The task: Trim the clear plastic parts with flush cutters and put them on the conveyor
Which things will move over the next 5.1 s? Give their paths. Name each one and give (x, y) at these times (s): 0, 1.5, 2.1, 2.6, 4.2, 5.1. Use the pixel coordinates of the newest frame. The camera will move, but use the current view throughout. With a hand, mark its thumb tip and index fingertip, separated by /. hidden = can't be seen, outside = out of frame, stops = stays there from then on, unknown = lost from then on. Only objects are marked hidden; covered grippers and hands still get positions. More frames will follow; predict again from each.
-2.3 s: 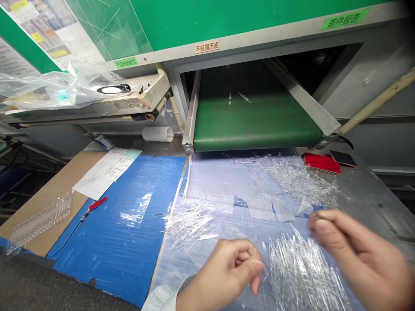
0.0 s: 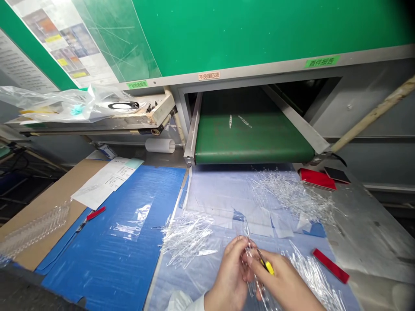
yellow-handled flush cutters: (265, 263) (286, 287) (295, 282) (284, 280) hidden (264, 149)
clear plastic part: (252, 255) (266, 267) (272, 287) (256, 289) (237, 276) hidden
clear plastic part: (230, 121) (230, 121) (230, 121) (230, 121) (230, 121) (241, 133)
clear plastic part: (244, 121) (244, 121) (244, 121) (244, 121) (244, 121) (255, 135)
left hand: (249, 239)/(251, 245) (248, 264)/(250, 267) (254, 306)/outside (270, 275)/(272, 284) (263, 282)/(257, 290) (241, 140)/(236, 137)
right hand: (244, 255)/(249, 273) (252, 254)/(268, 271) (268, 240)/(270, 258) (258, 244)/(266, 265) (305, 243)/(302, 242) (259, 149)/(264, 150)

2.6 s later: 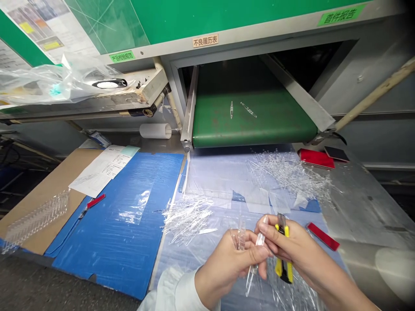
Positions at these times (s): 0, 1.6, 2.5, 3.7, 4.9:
yellow-handled flush cutters: (283, 251) hidden (265, 129) (309, 272) (304, 251)
clear plastic part: (255, 259) (237, 249) hidden hidden hidden
clear plastic part: (231, 109) (231, 109) (242, 110) hidden hidden
clear plastic part: (248, 110) (248, 110) (257, 110) hidden hidden
left hand: (270, 247)/(270, 255) (262, 253)/(256, 260) (240, 120)/(236, 117) (253, 211)/(245, 221) (285, 250)/(287, 263)
right hand: (259, 220)/(265, 238) (304, 217)/(301, 216) (260, 129)/(264, 130) (302, 268)/(295, 269) (276, 217)/(289, 236)

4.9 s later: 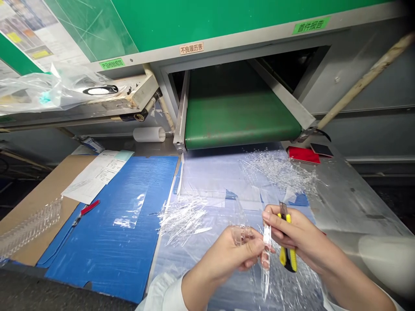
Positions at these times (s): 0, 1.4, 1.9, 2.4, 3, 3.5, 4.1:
yellow-handled flush cutters: (287, 240) hidden hidden (283, 250) (293, 247) (301, 245) (278, 231)
clear plastic part: (267, 257) (250, 229) (232, 237) (231, 238) (229, 243) (223, 228) (228, 236)
left hand: (268, 240)/(272, 253) (266, 231)/(254, 238) (261, 242)/(259, 248) (259, 243)/(258, 251) (259, 254)/(254, 263) (248, 228)/(245, 228) (255, 236)/(251, 245)
right hand: (260, 211)/(274, 228) (276, 235)/(269, 245) unknown

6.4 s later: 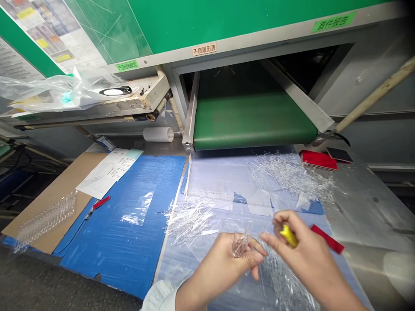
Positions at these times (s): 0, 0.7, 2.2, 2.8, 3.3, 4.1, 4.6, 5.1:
yellow-handled flush cutters: (288, 234) (266, 234) (280, 272) (280, 249) (282, 246) (298, 238) (273, 233) (284, 246)
clear plastic part: hidden hidden (244, 227) (237, 236) (237, 240) (225, 226) (245, 247) (260, 264)
left hand: (259, 254)/(262, 257) (257, 257)/(253, 262) (252, 220)/(255, 225) (260, 236)/(257, 240) (261, 238)/(257, 245) (251, 230)/(246, 223) (264, 276)/(269, 261) (261, 240)/(276, 260)
right hand: (265, 230)/(277, 231) (246, 225)/(243, 226) (258, 267)/(253, 257) (261, 243)/(263, 257) (262, 241)/(263, 253) (263, 221)/(272, 236) (251, 227)/(246, 231) (260, 222)/(272, 234)

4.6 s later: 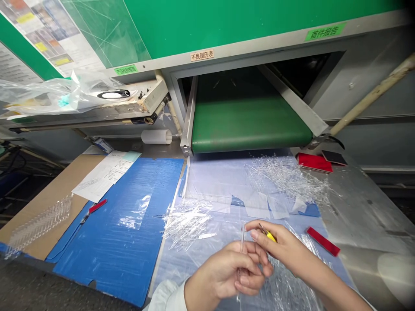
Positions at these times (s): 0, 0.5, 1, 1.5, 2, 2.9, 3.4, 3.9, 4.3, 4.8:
yellow-handled flush cutters: (270, 236) (281, 248) (266, 231) (281, 268) (278, 262) (273, 247) (268, 250) (275, 246) (290, 246) (288, 244)
clear plastic part: (242, 251) (257, 267) (232, 247) (237, 253) (239, 256) (223, 246) (226, 251) (179, 214) hidden hidden
clear plastic part: hidden hidden hidden hidden hidden hidden hidden hidden (255, 250) (259, 258)
left hand: (261, 279)/(266, 265) (258, 243)/(272, 263) (260, 252)/(263, 258) (262, 256)/(257, 268) (257, 252)/(254, 271) (240, 247)/(240, 253) (250, 256)/(247, 260) (182, 218)/(188, 215) (262, 241)/(277, 261) (278, 252)/(269, 254)
right hand: (248, 230)/(243, 234) (257, 224)/(269, 237) (263, 230)/(264, 247) (258, 254)/(268, 281) (260, 254)/(261, 270) (252, 238)/(258, 251) (245, 242)/(256, 254) (255, 237)/(260, 249) (260, 227)/(264, 241) (264, 222)/(255, 221)

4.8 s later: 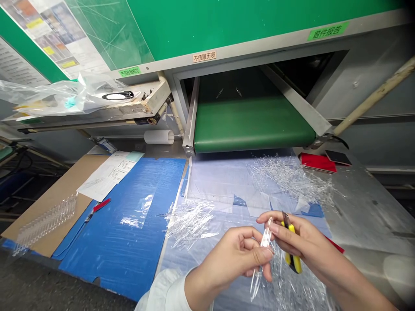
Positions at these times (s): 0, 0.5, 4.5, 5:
yellow-handled flush cutters: (290, 244) (296, 252) hidden (246, 127)
clear plastic part: (261, 257) (261, 248) hidden hidden
clear plastic part: (219, 93) (219, 93) hidden (227, 122)
clear plastic part: (239, 92) (239, 92) (217, 101) (227, 110)
right hand: (267, 221)/(257, 221) (277, 223)/(272, 241) (213, 106)/(217, 105) (220, 121)/(223, 122)

